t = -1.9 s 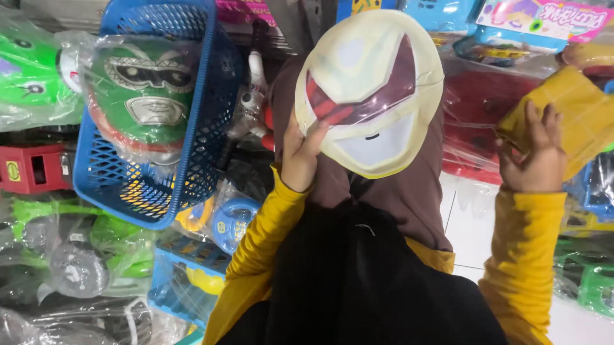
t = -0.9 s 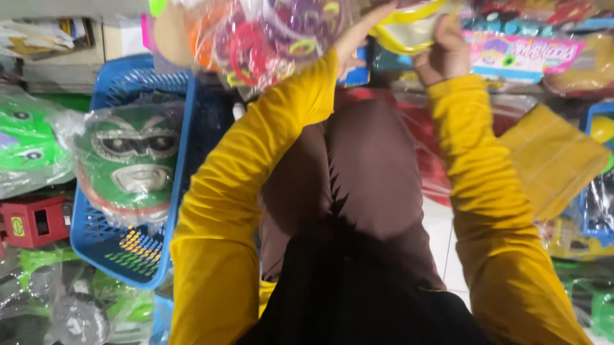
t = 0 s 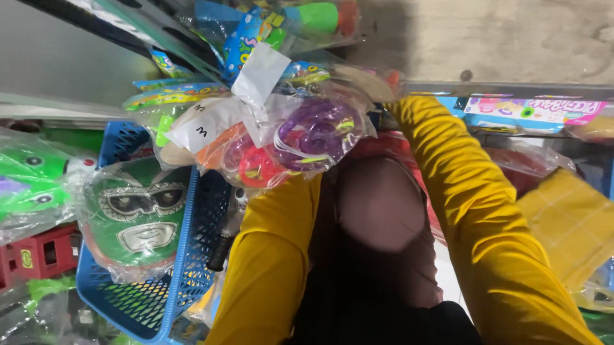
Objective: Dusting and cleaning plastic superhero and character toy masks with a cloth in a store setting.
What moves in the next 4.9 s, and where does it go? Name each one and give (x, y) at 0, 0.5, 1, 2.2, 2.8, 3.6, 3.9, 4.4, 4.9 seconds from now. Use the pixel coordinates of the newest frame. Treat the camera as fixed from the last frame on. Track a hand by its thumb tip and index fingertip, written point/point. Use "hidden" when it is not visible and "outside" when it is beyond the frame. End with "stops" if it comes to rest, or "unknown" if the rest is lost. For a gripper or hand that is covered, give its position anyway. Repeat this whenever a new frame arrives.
bagged green ranger and Luigi masks: (136, 217) (136, 217) (136, 217) (140, 204) (146, 206) (173, 241) (307, 234) (430, 227) (371, 230)
left hand: (342, 61)/(344, 56) (320, 138)/(324, 130) (440, 66)/(432, 66) (114, 230)/(90, 224) (137, 243)/(124, 231) (146, 340)/(111, 295) (229, 322)/(207, 263) outside/(335, 325) (336, 300)/(325, 237)
right hand: (383, 54)/(383, 38) (340, 58)/(336, 44) (345, 66)/(338, 53) (165, 198)/(150, 179) (170, 219)/(146, 171) (232, 249)/(216, 185) (362, 276)/(345, 219) (460, 334)/(510, 276) outside/(402, 309)

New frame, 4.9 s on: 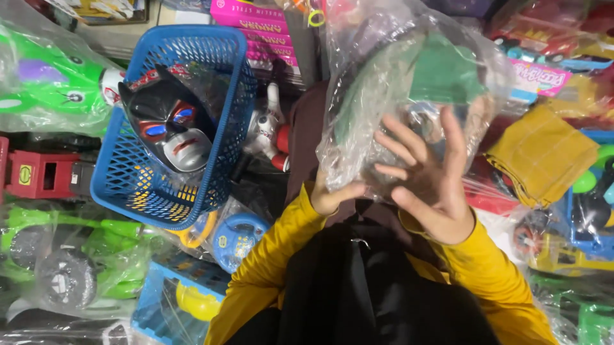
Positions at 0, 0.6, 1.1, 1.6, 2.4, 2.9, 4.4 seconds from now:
bagged green ranger and Luigi masks: (408, 110) (394, 119) (395, 125) (400, 125) (401, 127) (411, 118) (403, 123)
yellow checked cloth: (542, 155) (542, 155) (540, 149) (572, 161) (497, 83) (511, 93) (420, 111)
left hand: (361, 189)/(357, 135) (351, 153)/(331, 98) (334, 142)/(329, 103) (348, 133)/(342, 110) (321, 192)/(326, 197) (293, 156)/(303, 118) (363, 171)/(370, 116)
right hand: (396, 193)/(455, 110) (387, 186)/(385, 166) (485, 178)/(549, 146) (482, 150)/(527, 106) (449, 122)/(501, 88) (460, 123)/(520, 105) (405, 156)/(391, 107)

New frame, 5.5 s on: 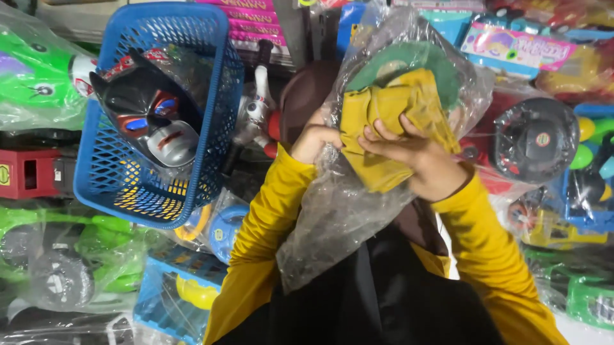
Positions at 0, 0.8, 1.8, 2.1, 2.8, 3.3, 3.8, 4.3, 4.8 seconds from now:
bagged green ranger and Luigi masks: (401, 105) (406, 136) (391, 134) (396, 117) (383, 121) (404, 114) (370, 155) (397, 119) (394, 119)
yellow checked cloth: (398, 127) (481, 37) (489, 154) (486, 110) (419, 89) (434, 171) (418, 65) (397, 169) (500, 100)
left hand: (339, 137)/(353, 97) (362, 143)/(367, 95) (354, 127)/(342, 88) (358, 114)/(344, 75) (358, 102)/(348, 69) (358, 93)/(358, 71) (354, 129)/(343, 75) (349, 114)/(345, 77) (351, 100)/(342, 63)
right hand: (414, 167)/(368, 137) (468, 65)/(441, 30) (512, 187)/(489, 157) (475, 147)/(472, 130) (404, 125)/(385, 82) (455, 194)/(418, 188) (387, 103)/(375, 53) (416, 199)/(365, 186) (486, 136)/(484, 103)

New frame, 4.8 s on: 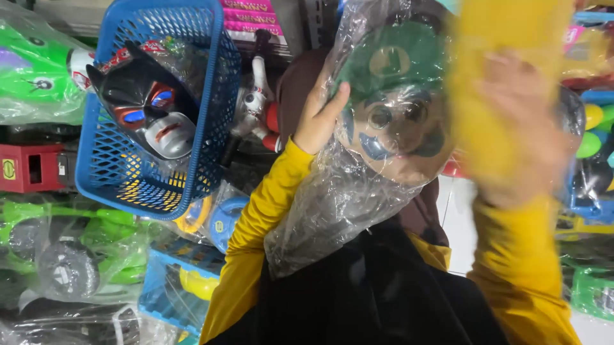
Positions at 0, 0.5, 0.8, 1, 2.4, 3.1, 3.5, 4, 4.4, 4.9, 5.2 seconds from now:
bagged green ranger and Luigi masks: (393, 105) (405, 107) (396, 112) (396, 108) (383, 105) (404, 101) (398, 74) (405, 86) (394, 79) (388, 134) (375, 79)
yellow checked cloth: (504, 81) (390, 162) (495, 185) (570, 84) (407, 92) (568, 99) (390, 124) (554, 70) (439, 147) (438, 71) (501, 97)
left hand: (349, 85)/(339, 48) (366, 100)/(363, 74) (359, 93)/(358, 70) (358, 91)/(356, 65) (348, 76)/(349, 45) (349, 75)/(342, 51) (339, 56)/(337, 40) (342, 51)/(340, 37) (337, 49)/(331, 33) (368, 46)/(365, 28) (346, 107)/(331, 87)
right hand: (489, 120)/(487, 85) (403, 196)/(359, 187) (457, 200)/(419, 183) (451, 154)/(425, 134) (381, 165)/(358, 125) (501, 154)/(463, 125) (396, 157)/(350, 160) (464, 129)/(433, 95) (464, 185)/(424, 168) (446, 102)/(422, 71) (483, 126)/(484, 95)

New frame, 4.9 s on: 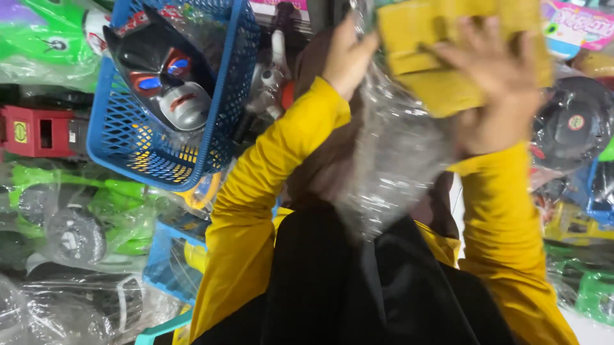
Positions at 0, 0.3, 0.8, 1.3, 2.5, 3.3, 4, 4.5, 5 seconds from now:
bagged green ranger and Luigi masks: (398, 120) (388, 61) (368, 88) (360, 103) (333, 128) (327, 130) (341, 124) (352, 123) (406, 118)
yellow checked cloth: (460, 50) (530, 78) (442, 113) (450, 93) (467, 72) (489, 83) (521, 82) (482, 73) (594, 72)
left hand: (381, 24)/(379, 5) (357, 90)/(341, 69) (273, 86)/(290, 29) (327, 101)/(312, 48) (277, 158)/(259, 122) (273, 160)/(253, 121) (287, 155)/(268, 121) (294, 151)/(274, 119) (354, 123)/(371, 128)
right hand: (467, 84)/(444, 50) (508, 110)/(511, 76) (420, 151)/(391, 130) (441, 137)/(410, 113) (473, 101)/(476, 66) (485, 100)/(486, 79) (514, 94)/(529, 71) (480, 74)/(476, 57) outside

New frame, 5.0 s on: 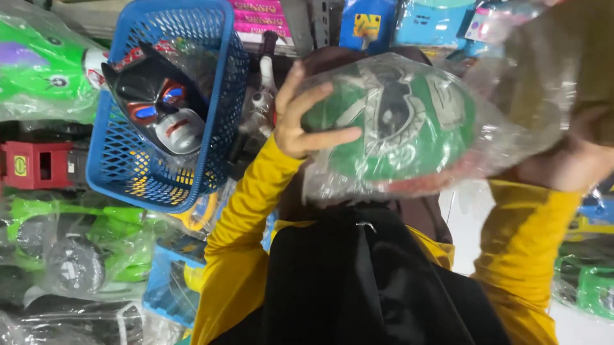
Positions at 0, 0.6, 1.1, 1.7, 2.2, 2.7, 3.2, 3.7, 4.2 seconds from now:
bagged green ranger and Luigi masks: (393, 125) (347, 155) (314, 124) (351, 127) (370, 48) (352, 84) (338, 113) (343, 75) (353, 93)
yellow checked cloth: (566, 81) (463, 117) (382, 138) (377, 72) (364, 125) (398, 99) (398, 112) (361, 133) (371, 159)
left hand: (343, 128)/(357, 132) (243, 182)/(301, 156) (285, 171)/(276, 134) (349, 152)/(349, 116) (351, 134)/(361, 97) (377, 176)/(385, 140) (325, 145)/(312, 99) (312, 122)/(317, 107) (294, 91)/(320, 79)
right hand: (592, 132)/(596, 114) (453, 150)/(457, 134) (385, 176)/(355, 162) (361, 136)/(337, 96) (349, 184)/(318, 164) (350, 167)/(337, 124) (384, 170)/(376, 128) (332, 175)/(309, 142) (365, 188)/(335, 182)

